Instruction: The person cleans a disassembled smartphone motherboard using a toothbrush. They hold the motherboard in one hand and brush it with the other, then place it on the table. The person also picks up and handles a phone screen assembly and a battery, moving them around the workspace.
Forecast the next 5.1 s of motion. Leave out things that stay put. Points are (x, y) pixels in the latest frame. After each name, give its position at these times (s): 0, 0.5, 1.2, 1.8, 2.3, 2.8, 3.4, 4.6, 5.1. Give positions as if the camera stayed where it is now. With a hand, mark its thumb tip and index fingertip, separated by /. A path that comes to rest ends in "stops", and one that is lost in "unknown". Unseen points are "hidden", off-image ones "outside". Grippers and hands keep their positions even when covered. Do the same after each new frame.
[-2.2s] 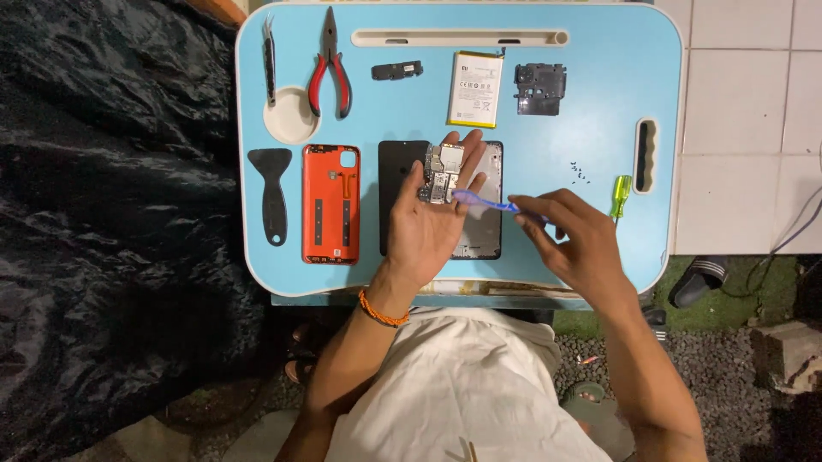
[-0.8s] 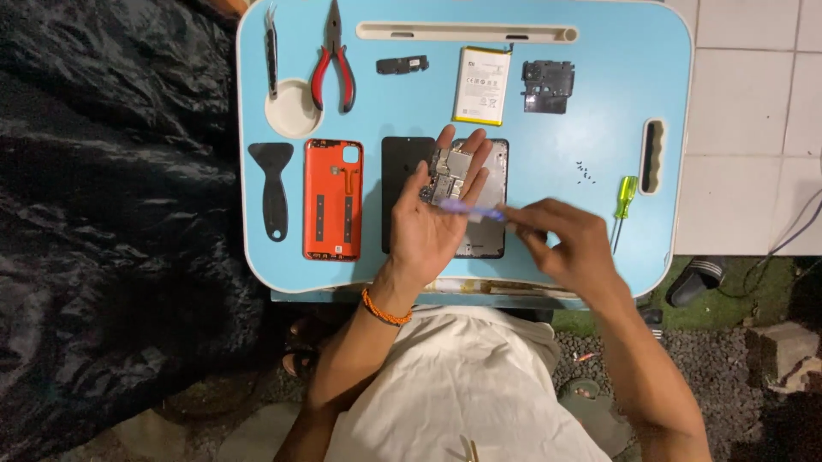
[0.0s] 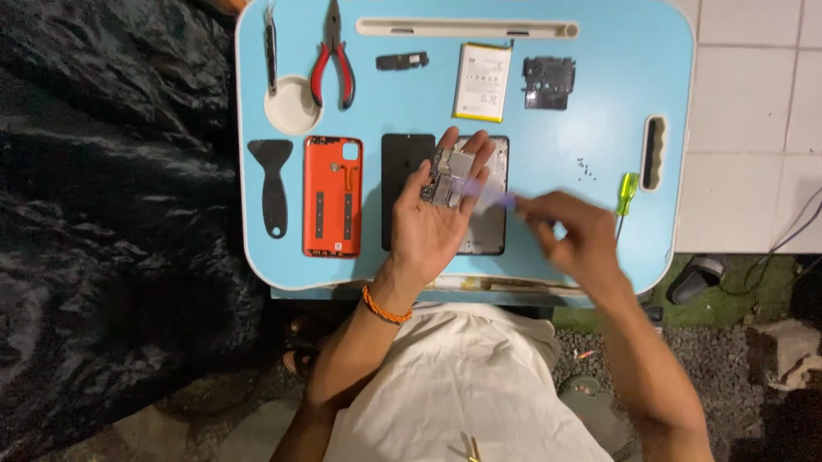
blue toothbrush: (512, 200) (509, 186) (508, 206) (514, 178) (489, 218) (510, 169) (508, 183) (505, 197) (494, 198)
right hand: (524, 209)/(513, 196) (520, 203)/(511, 193) (511, 218)/(501, 210) (530, 206)/(515, 192) (512, 223)/(497, 210) (525, 205)/(511, 191) (523, 213)/(506, 193) (522, 203)/(503, 186) (517, 210)/(492, 192)

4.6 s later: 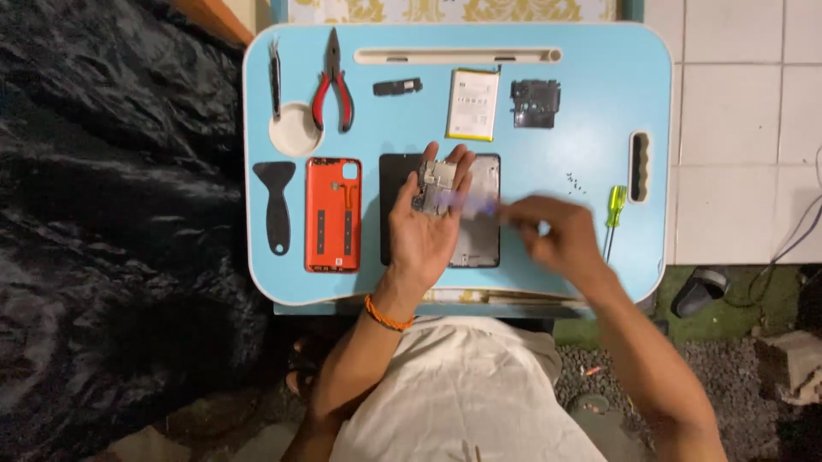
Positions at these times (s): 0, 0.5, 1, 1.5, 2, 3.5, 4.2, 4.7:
blue toothbrush: (498, 209) (487, 211) (504, 182) (476, 221) (499, 176) (491, 192) (496, 216) (637, 124)
right hand: (514, 215)/(496, 199) (511, 221)/(485, 205) (519, 204)/(501, 189) (502, 232)/(481, 215) (516, 207)/(501, 197) (512, 199)/(491, 185) (514, 224)/(495, 209) (634, 160)/(624, 142)

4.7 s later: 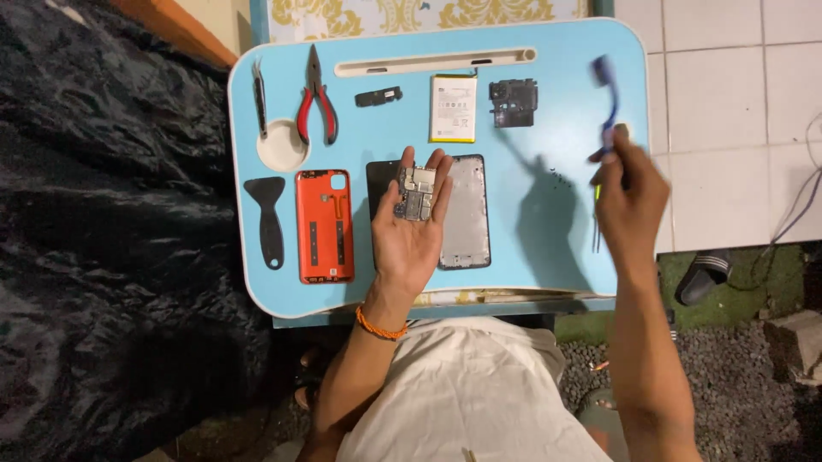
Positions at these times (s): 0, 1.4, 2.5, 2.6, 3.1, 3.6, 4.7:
smartphone motherboard: (415, 194) (428, 201) (424, 203) (426, 204) (428, 204) (456, 189) (453, 189)
blue toothbrush: (608, 118) (589, 101) (579, 110) stops
left hand: (395, 182)/(411, 149) (407, 190)/(423, 160) (398, 190)/(424, 160) (396, 191)/(429, 160) (398, 195)/(428, 163) (421, 207)/(422, 175) (429, 247)/(449, 225)
right hand: (609, 153)/(597, 136) (590, 118)/(593, 107) (427, 235)/(428, 206) (420, 239)/(421, 206) (443, 220)/(443, 197) (485, 188)/(473, 184) (487, 187)/(476, 187)

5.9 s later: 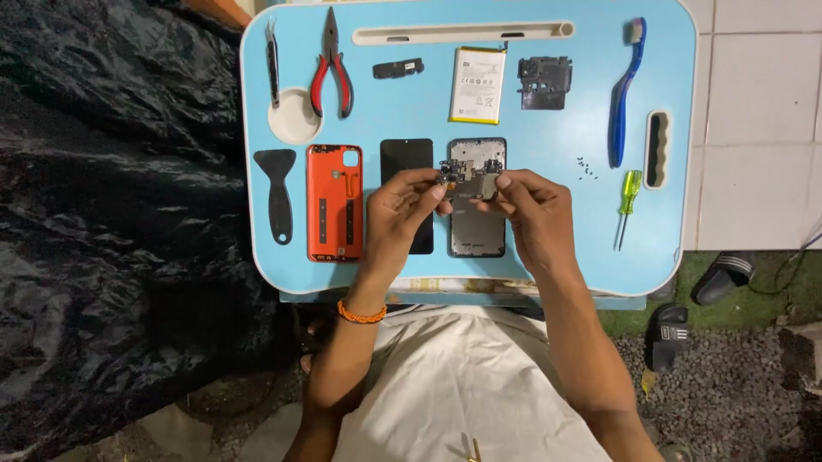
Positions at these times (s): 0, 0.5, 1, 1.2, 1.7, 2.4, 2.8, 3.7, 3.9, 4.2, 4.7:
smartphone motherboard: (470, 181) (470, 185) (468, 189) (469, 187) (471, 188) (469, 186) (470, 184) (473, 186) (472, 191) (475, 212) (471, 237)
left hand: (441, 192)/(441, 175) (440, 191)/(440, 174) (442, 180)/(440, 180) (437, 179)/(440, 179) (443, 179)/(443, 179) (434, 174)/(439, 176) (449, 194)/(449, 192) (455, 200)/(453, 201) (454, 201)/(450, 199) (450, 207)/(456, 199) (451, 224)/(458, 217)
right hand: (501, 180)/(488, 180) (500, 182)/(488, 182) (496, 186)/(485, 186) (497, 185)/(487, 186) (498, 185)/(485, 187) (498, 183)/(487, 186) (498, 183)/(486, 184) (474, 182)/(471, 178) (476, 189)/(474, 183) (474, 215)/(479, 192) (478, 240)/(485, 225)

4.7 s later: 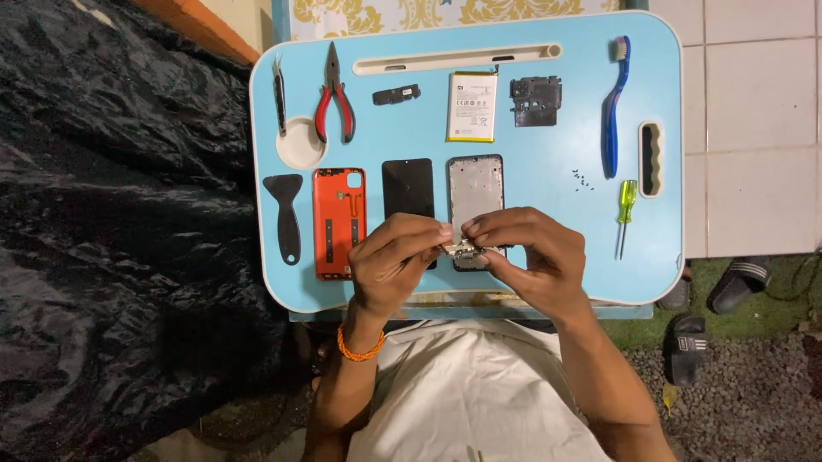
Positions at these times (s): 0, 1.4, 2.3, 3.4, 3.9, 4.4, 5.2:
smartphone motherboard: (467, 249) (458, 242) (388, 241) (380, 240) (381, 239) (384, 236) (423, 242)
tiny black camera module: hidden hidden hidden (409, 158) (409, 159) (409, 161) (427, 219)
left hand: (448, 237)/(454, 230) (459, 262)/(451, 240) (370, 252)/(382, 234) (353, 250)/(373, 232) (354, 249)/(377, 230) (356, 244)/(378, 226) (399, 242)/(423, 216)
right hand: (475, 252)/(480, 238) (460, 248)/(463, 239) (440, 206)/(434, 196) (423, 191)/(416, 183) (428, 192)/(417, 187) (421, 192)/(415, 186) (432, 224)/(426, 223)

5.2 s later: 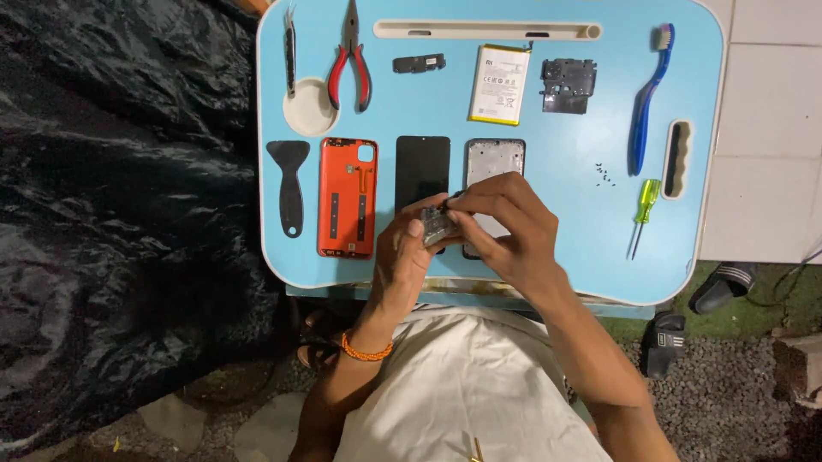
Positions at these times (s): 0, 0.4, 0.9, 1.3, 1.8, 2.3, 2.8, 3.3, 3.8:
smartphone motherboard: (438, 223) (446, 223) (448, 225) (446, 224) (452, 226) (455, 236) (455, 231) stops
tiny black camera module: (451, 200) (458, 203) (461, 208) (458, 207) (464, 210) (466, 219) (468, 215) (464, 214) hidden
left hand: (414, 222)/(440, 196) (429, 224)/(450, 200) (429, 224)/(453, 202) (428, 220)/(455, 202) (438, 226)/(461, 210) (447, 234)/(469, 214) (436, 223)/(465, 213) stops
right hand: (455, 206)/(450, 204) (461, 209)/(459, 205) (472, 206)/(469, 205) (466, 208)/(462, 204) (468, 212)/(469, 204) (470, 221)/(468, 214) (471, 221)/(470, 206) (468, 217)/(468, 208) (466, 214)/(470, 205)

